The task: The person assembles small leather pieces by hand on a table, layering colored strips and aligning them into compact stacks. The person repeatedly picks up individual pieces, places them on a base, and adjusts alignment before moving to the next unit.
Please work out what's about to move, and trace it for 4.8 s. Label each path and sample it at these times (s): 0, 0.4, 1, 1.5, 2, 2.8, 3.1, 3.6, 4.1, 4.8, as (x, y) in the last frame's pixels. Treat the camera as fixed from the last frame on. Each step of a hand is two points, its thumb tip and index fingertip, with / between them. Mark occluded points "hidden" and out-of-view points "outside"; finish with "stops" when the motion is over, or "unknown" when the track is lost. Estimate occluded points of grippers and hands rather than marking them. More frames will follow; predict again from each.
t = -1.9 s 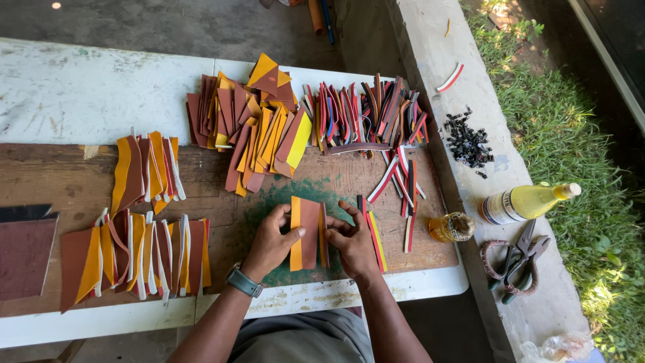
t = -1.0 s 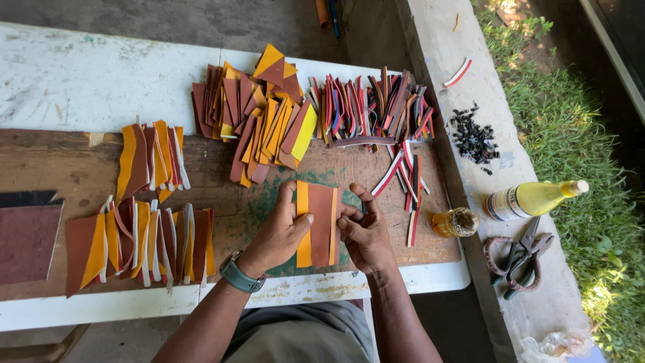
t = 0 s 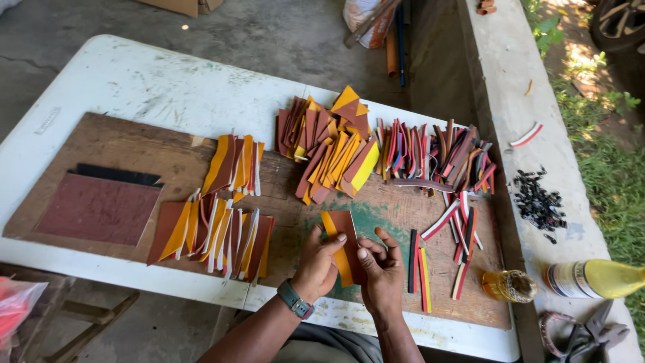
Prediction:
brown leather piece with orange edge: (344, 247) (305, 225) (220, 160) (214, 164) stops
yellow and brown leather piece: (362, 166) (362, 166) (362, 166) (378, 159) (369, 204) (359, 244) (345, 242) (355, 251) (351, 249) (356, 243)
black and red strip: (413, 261) (413, 261) (413, 261) (413, 261) (422, 251) (376, 249) (362, 254) (380, 251) (375, 253) (366, 252)
left hand: (343, 237)/(338, 226) (314, 221)/(311, 212) (227, 155)/(201, 137) (369, 181)/(363, 150) (350, 210)/(348, 192) (349, 259)/(339, 229) (331, 251)/(323, 220) (342, 254)/(342, 244) (341, 251)/(339, 239) (345, 250)/(344, 230)
right hand: (363, 252)/(376, 231) (348, 256)/(362, 236) (362, 284)/(368, 266) (366, 294)/(373, 276) (409, 270)/(429, 248) (370, 273)/(384, 244) (363, 267)/(369, 235) (382, 253)/(394, 228) (381, 253)/(392, 232) (370, 255)/(380, 235)

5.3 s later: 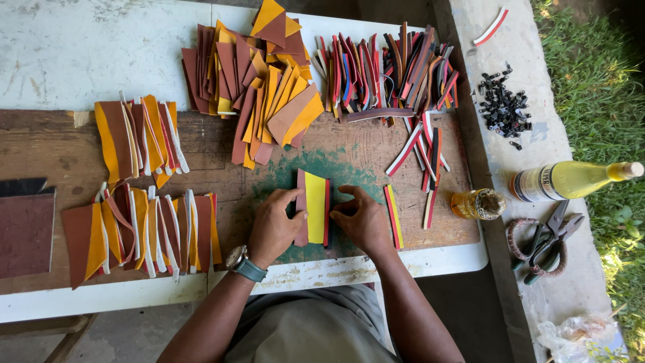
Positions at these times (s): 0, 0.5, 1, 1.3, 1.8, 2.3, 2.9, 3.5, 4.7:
yellow and brown leather piece: (311, 208) (306, 217) (303, 255) (294, 275) (288, 284) (52, 206) (70, 163) (88, 160) (88, 160)
black and red strip: (328, 213) (322, 211) (321, 221) (317, 202) (314, 203) hidden hidden hidden hidden
tan and orange leather piece: (295, 116) (295, 116) (295, 116) (295, 116) (295, 116) (295, 116) (295, 116) (303, 114) (332, 215)
yellow and red strip: (393, 216) (393, 216) (393, 216) (393, 216) (393, 216) (393, 216) (393, 216) (388, 213) (346, 217)
left hand: (305, 213)/(300, 191) (306, 207)/(297, 191) (303, 220)/(311, 202) (298, 228)/(309, 213) (304, 230)/(303, 211) (125, 151)/(112, 132) (107, 128)/(49, 105) (289, 128)/(282, 112) (322, 244)/(326, 203)
right hand: (333, 215)/(343, 187) (326, 213)/(345, 172) (327, 221)/(333, 188) (316, 227)/(319, 192) (323, 223)/(335, 193) (333, 237)/(344, 204) (330, 248)/(335, 225) (392, 234)/(411, 210) (353, 224)/(364, 199)

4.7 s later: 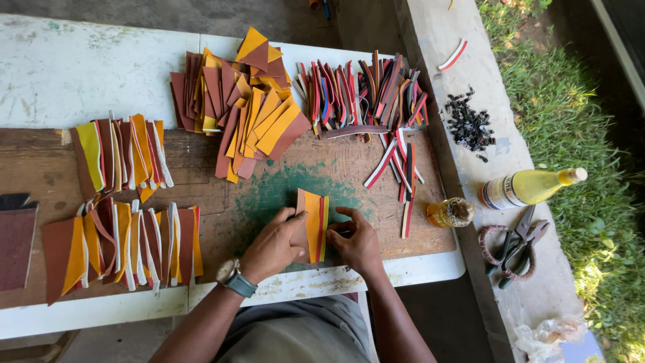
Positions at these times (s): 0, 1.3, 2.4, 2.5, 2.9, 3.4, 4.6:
tan and orange leather piece: (308, 224) (294, 228) stops
left hand: (300, 252)/(304, 213) (292, 259)/(291, 214) (299, 267)/(294, 218) (299, 267)/(294, 219) (290, 260)/(310, 253) (298, 259)/(297, 222) (301, 263)/(289, 206)
right hand: (329, 232)/(339, 210) (319, 232)/(331, 203) (316, 248)/(331, 198) (317, 248)/(331, 199) (320, 248)/(325, 193) (315, 243)/(333, 190) (319, 232)/(321, 198)

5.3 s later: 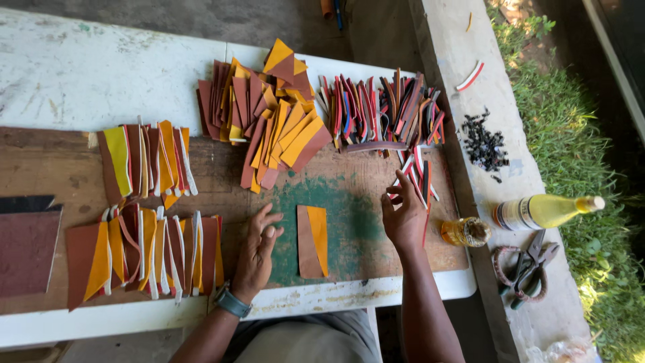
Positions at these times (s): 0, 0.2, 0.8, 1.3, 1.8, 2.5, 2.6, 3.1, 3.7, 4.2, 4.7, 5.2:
tan and orange leather piece: (312, 241) (312, 241) (307, 239) (310, 242) (311, 239) (312, 239) (312, 239) (312, 238) (313, 239) (318, 243) (329, 254) (323, 271)
yellow and red strip: (392, 194) (389, 228) stops
dark brown strip: (374, 146) (374, 146) (337, 231) (327, 242) (329, 240) (328, 241) (328, 241) (328, 241) (328, 241) (328, 221) (326, 227) (323, 235)
left hand: (269, 229)/(269, 205) (268, 234)/(267, 211) (314, 271)/(311, 235) (314, 272)/(310, 237) (314, 266)/(311, 241) (316, 276)/(322, 226) (316, 275)/(322, 225) (295, 293)/(319, 228) (326, 270)/(315, 227) (319, 220)/(316, 203) (322, 216)/(320, 212) (302, 218)/(301, 213)
right hand: (384, 197)/(400, 171) (382, 173)/(396, 148) (344, 229)/(355, 204) (329, 242)/(341, 214) (330, 240)/(341, 214) (335, 262)/(339, 208) (334, 261)/(339, 208) (334, 261)/(339, 207) (335, 263)/(340, 208) (324, 246)/(340, 202) (332, 245)/(350, 201) (328, 252)/(349, 207)

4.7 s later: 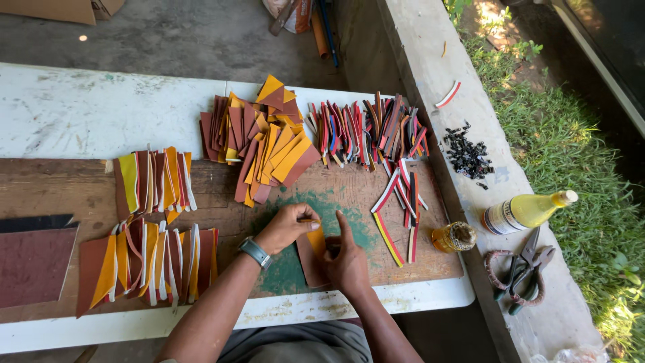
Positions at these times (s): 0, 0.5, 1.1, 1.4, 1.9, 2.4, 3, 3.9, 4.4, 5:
tan and orange leather piece: (312, 253) (301, 262) (287, 270) (267, 270) (107, 184) (112, 181) (119, 176) stops
orange and reddish-brown leather piece: (296, 161) (296, 161) (296, 161) (296, 161) (296, 161) (296, 161) (305, 149) (298, 197) (300, 196) (297, 237)
red and white strip: (385, 191) (385, 191) (385, 191) (385, 191) (385, 191) (385, 191) (385, 191) (385, 191) (384, 185) (338, 190)
left hand: (318, 227)/(316, 223) (297, 227)/(296, 223) (290, 231)/(287, 227) (276, 249)/(273, 227) (124, 172)/(126, 160) (181, 148)/(160, 129) (305, 170)/(308, 162) (302, 219)/(302, 179) (292, 195)/(283, 182) (303, 253)/(305, 234)
right hand: (327, 253)/(342, 210) (321, 258)/(338, 214) (303, 266)/(319, 220) (290, 262)/(309, 218) (323, 273)/(335, 241) (326, 264)/(335, 238) (332, 260)/(339, 235) (358, 241)/(368, 222) (383, 198)/(403, 176) (350, 211)/(366, 185)

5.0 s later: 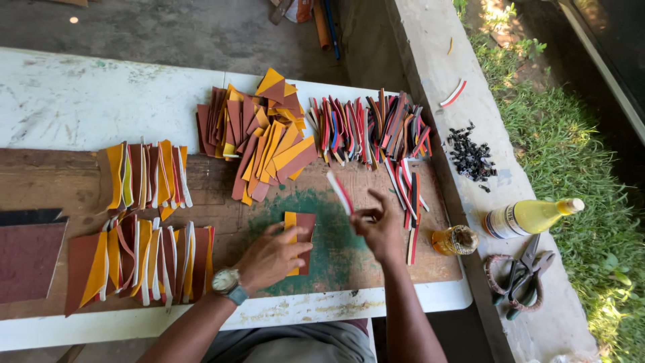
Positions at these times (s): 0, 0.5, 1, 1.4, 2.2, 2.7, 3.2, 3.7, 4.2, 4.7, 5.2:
red and white strip: (341, 193) (324, 248) (318, 241) (317, 240) (386, 185) stops
red and white strip: (403, 193) (403, 193) (403, 193) (403, 193) (408, 179) (411, 171) (336, 233) (324, 246) (321, 247) (341, 207) (337, 221)
left hand: (304, 259)/(307, 239) (308, 268)/(310, 229) (309, 261)/(312, 230) (308, 261)/(307, 222) stops
right hand: (353, 217)/(370, 190) (329, 257)/(342, 232) (323, 255)/(335, 230) (316, 249)/(327, 207) (401, 189)/(413, 168) (411, 185)/(423, 168) (339, 246)/(351, 224) (327, 259)/(344, 232) (325, 245)/(332, 207) (355, 218)/(362, 189) (349, 235)/(361, 200)

